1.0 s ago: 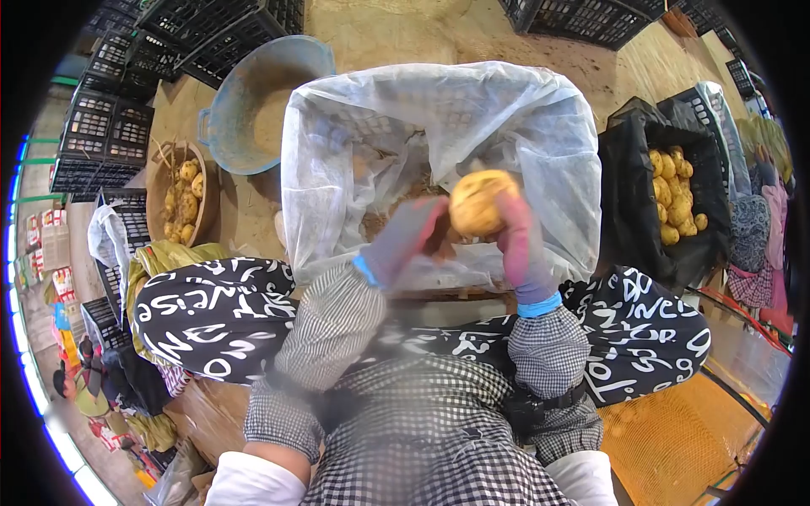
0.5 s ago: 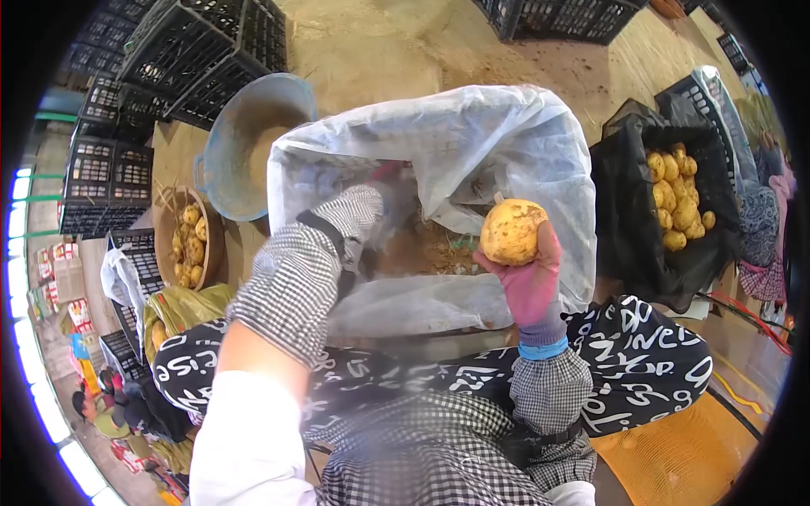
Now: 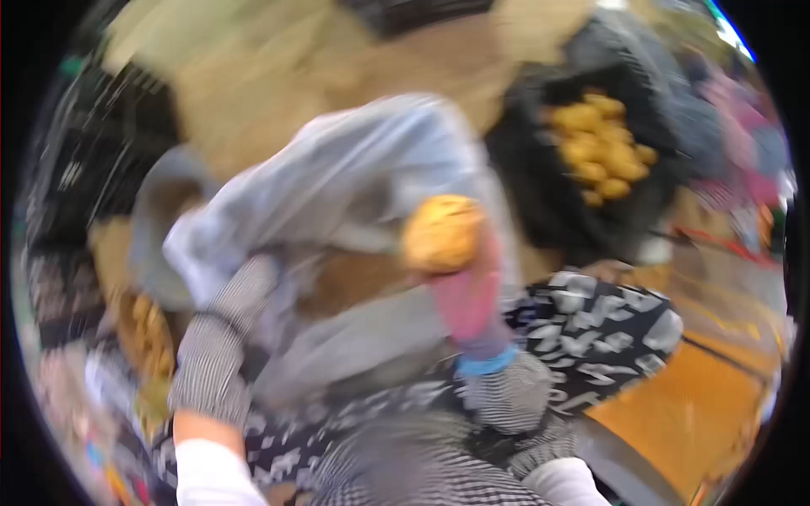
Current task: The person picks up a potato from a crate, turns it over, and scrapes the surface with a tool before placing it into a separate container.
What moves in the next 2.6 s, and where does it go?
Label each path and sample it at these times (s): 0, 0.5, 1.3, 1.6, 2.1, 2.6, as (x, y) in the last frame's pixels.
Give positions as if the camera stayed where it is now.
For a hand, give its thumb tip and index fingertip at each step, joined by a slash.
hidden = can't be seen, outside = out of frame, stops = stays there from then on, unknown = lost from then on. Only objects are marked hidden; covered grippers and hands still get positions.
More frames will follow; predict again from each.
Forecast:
small yellow potato: hidden (305, 238) (318, 340) (332, 347) hidden hidden
left hand: (284, 253)/(284, 231) (308, 252)/(306, 219) (302, 374)/(303, 306) (296, 357)/(313, 304) (297, 235)/(301, 204) (198, 232)/(157, 223)

